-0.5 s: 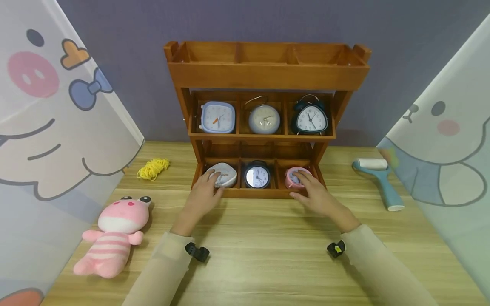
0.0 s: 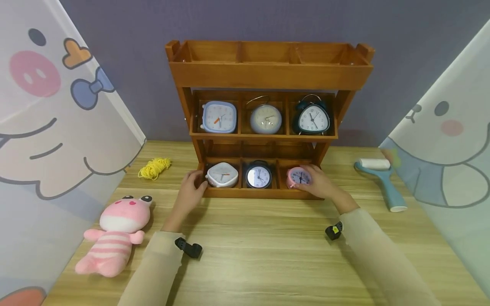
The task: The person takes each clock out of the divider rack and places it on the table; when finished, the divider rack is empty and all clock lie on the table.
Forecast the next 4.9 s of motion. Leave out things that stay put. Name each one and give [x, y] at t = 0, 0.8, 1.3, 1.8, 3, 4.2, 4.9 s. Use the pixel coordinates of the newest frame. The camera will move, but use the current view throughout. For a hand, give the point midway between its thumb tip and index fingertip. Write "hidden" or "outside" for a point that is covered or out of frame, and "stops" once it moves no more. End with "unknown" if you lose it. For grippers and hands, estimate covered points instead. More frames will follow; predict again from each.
pink round alarm clock: [299, 178] [299, 178] [299, 177] [303, 173] [343, 176] [338, 167] [337, 166]
right hand: [300, 177] [300, 178] [300, 177] [304, 172] [346, 174] [341, 165] [340, 163]

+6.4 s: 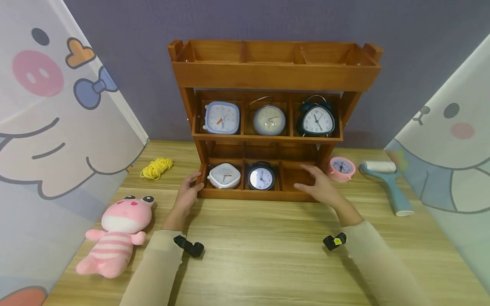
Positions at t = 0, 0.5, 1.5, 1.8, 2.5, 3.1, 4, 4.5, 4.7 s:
black round alarm clock: [261, 178] [261, 178] [260, 178] [261, 178] [261, 178] [263, 175] [307, 177] [343, 179] [355, 185]
right hand: [300, 177] [275, 176] [255, 178] [255, 180] [257, 180] [260, 175] [306, 176] [345, 178] [357, 184]

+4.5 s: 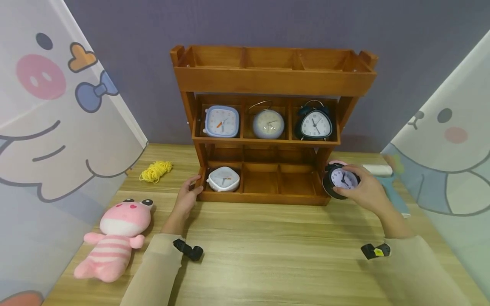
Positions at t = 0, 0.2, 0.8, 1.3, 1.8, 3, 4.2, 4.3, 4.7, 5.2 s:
black round alarm clock: [341, 181] [352, 187] [347, 200] stops
right hand: [343, 181] [354, 187] [349, 199] [347, 197] [342, 193] [256, 180] [217, 178] stops

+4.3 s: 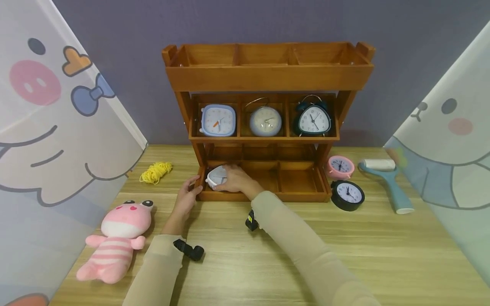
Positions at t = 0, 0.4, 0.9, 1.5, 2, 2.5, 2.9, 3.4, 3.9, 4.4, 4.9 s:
white square alarm clock: [220, 178] [219, 178] [219, 176] [220, 173] [231, 177] [263, 189] [298, 201] [320, 215] [324, 217] stops
right hand: [216, 178] [215, 178] [216, 176] [217, 170] [228, 176] [262, 190] [298, 203] [321, 219] [326, 220] [326, 218] [323, 201]

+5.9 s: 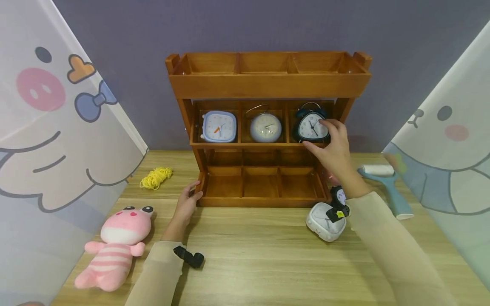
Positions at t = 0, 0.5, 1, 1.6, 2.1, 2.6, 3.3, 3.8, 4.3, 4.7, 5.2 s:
dark teal twin-bell alarm clock: [312, 127] [312, 126] [311, 126] [313, 124] [315, 124] [318, 134] [307, 176] [290, 208] [287, 222] stops
right hand: [315, 132] [310, 125] [310, 124] [311, 123] [314, 123] [315, 133] [305, 181] [285, 213] [282, 228] [285, 229] [288, 226]

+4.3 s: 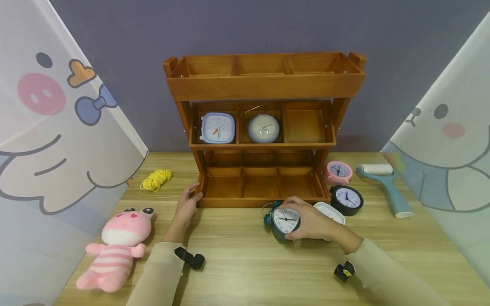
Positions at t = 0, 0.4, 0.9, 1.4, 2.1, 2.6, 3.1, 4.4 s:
right hand: [281, 228] [284, 229] [287, 225] [283, 184] [268, 138] [260, 128] [258, 126] [258, 124]

